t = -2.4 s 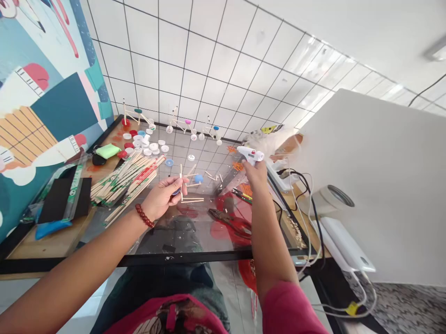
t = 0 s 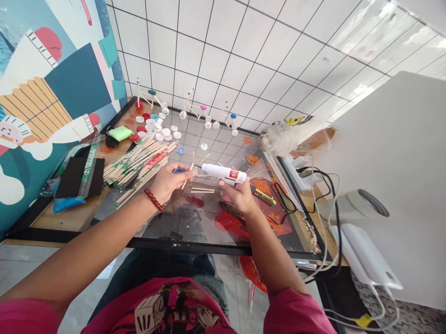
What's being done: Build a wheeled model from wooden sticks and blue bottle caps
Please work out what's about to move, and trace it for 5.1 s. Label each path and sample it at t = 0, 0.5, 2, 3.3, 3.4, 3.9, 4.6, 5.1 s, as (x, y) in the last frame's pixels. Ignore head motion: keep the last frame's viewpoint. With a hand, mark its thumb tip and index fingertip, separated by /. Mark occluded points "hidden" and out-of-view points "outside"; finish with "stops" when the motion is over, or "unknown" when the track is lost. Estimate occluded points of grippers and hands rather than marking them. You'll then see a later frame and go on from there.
white hot glue gun: (226, 174) (226, 174) (225, 175) (235, 165) (242, 162) (235, 168) stops
short wooden stick: (188, 176) (190, 176) (188, 175) (193, 177) (193, 177) (195, 179) (194, 172) (201, 174)
blue bottle cap: (179, 171) (179, 171) (178, 171) (180, 174) (182, 174) (183, 175) (183, 180) (186, 176)
left hand: (199, 175)/(190, 173) (198, 170)/(195, 174) (200, 178)/(186, 173) (201, 172)/(196, 177) (202, 172)/(197, 178) (204, 175)/(198, 180) (198, 169)/(194, 171) (202, 173)/(202, 176)
right hand: (218, 181)/(214, 174) (219, 180)/(216, 177) (218, 182)/(218, 184) (225, 171)/(224, 169) (231, 167)/(229, 166) (228, 171)/(226, 171) (239, 167)/(248, 159) (199, 182)/(199, 183)

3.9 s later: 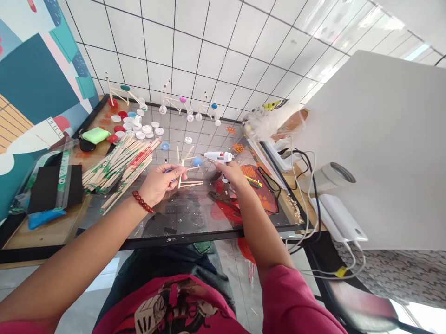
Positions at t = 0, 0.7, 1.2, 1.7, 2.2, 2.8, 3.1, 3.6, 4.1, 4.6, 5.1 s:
short wooden stick: (181, 173) (178, 166) (186, 167) (195, 163) (193, 166) (194, 169) (194, 170) (197, 170) (194, 173) stops
blue bottle cap: (168, 171) (169, 176) (171, 172) (181, 163) (183, 164) (184, 166) (186, 168) stops
left hand: (189, 168)/(184, 174) (181, 162)/(178, 166) (186, 166)/(188, 169) (182, 166)/(183, 156) (183, 167)/(185, 158) (187, 171)/(187, 160) (188, 171)/(188, 162) (192, 178)/(188, 162) (190, 177)/(190, 166) stops
right hand: (214, 162)/(213, 162) (222, 156)/(230, 148) (186, 176)/(186, 177) (207, 167)/(201, 165) (202, 171)/(196, 168) (200, 172)/(196, 171) (200, 174)/(194, 173) (198, 171)/(193, 171) (196, 174)/(194, 179) stops

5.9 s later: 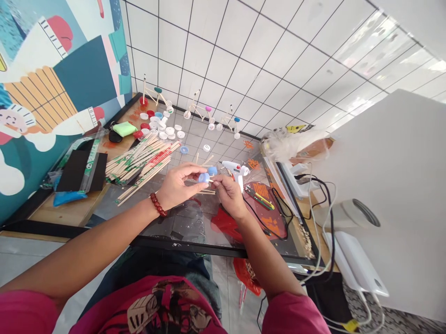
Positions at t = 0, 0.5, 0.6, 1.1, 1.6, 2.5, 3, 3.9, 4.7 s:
short wooden stick: (212, 181) (212, 181) (212, 181) (213, 181) (212, 182) (200, 185) (180, 196) stops
blue bottle cap: (204, 177) (205, 177) (204, 177) (204, 179) (205, 179) (188, 183) (167, 197) stops
left hand: (208, 185)/(208, 173) (208, 185)/(209, 173) (209, 185)/(209, 173) (210, 186)/(208, 175) (209, 187)/(209, 175) (192, 190)/(191, 180) (169, 202)/(171, 191) (172, 177)/(169, 168) (181, 156)/(181, 154)
right hand: (214, 181)/(209, 186) (214, 182)/(211, 183) (214, 182)/(212, 183) (215, 182)/(213, 184) (213, 183)/(209, 184) (211, 192)/(212, 172) (195, 200)/(195, 185) (236, 180)/(236, 176) (280, 165)/(277, 163)

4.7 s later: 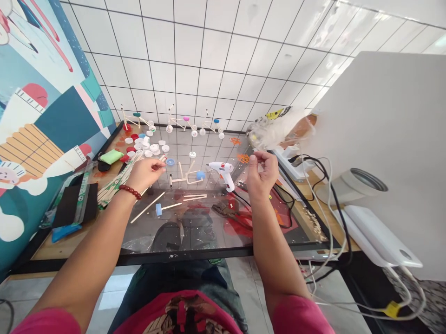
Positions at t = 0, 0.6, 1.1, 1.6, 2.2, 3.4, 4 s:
white hot glue gun: (223, 171) (223, 171) (223, 171) (221, 170) (245, 164) (240, 160) (241, 161)
left hand: (165, 170)/(165, 168) (156, 165)/(157, 164) (157, 167)/(160, 167) (164, 173)/(166, 168) (169, 178)/(171, 174) (167, 176)/(170, 172) (164, 174)/(169, 170)
right hand: (255, 156)/(253, 155) (232, 171)/(230, 171) (230, 170)/(228, 169) (220, 179)/(226, 174) (243, 168)/(245, 172) (239, 168)/(242, 167) (201, 186)/(197, 165)

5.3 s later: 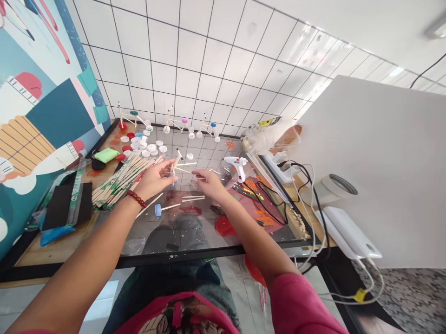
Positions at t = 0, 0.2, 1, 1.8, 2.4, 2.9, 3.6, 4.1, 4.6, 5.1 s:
wooden stick frame with blue cap: (178, 167) (180, 168) (184, 170) (184, 171) (183, 172) (179, 168) (173, 161) (170, 156) (171, 160) (174, 161)
right hand: (195, 180)/(190, 173) (196, 183)/(189, 178) (202, 186)/(192, 178) (203, 186)/(192, 185) (228, 179)/(223, 180) (211, 171)/(208, 171) (206, 180)/(199, 184) (221, 180)/(218, 180) (204, 183)/(201, 170) (232, 173)/(241, 167)

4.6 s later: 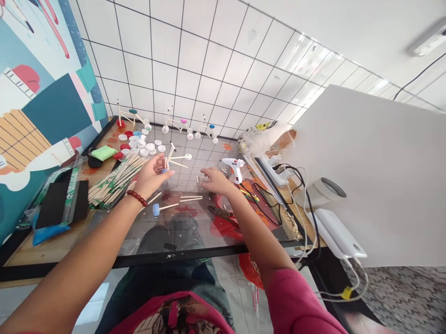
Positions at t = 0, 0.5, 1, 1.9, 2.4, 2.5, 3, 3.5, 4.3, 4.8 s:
white hot glue gun: (235, 166) (234, 164) (228, 161) (222, 166) stops
right hand: (202, 183)/(199, 171) (230, 174)/(238, 169) (224, 168)/(221, 169) (219, 170)/(217, 176) (218, 170)/(214, 169) (218, 170)/(214, 170) (217, 171)/(214, 173) (218, 170)/(214, 169) (219, 170)/(216, 177) (219, 173)/(217, 179)

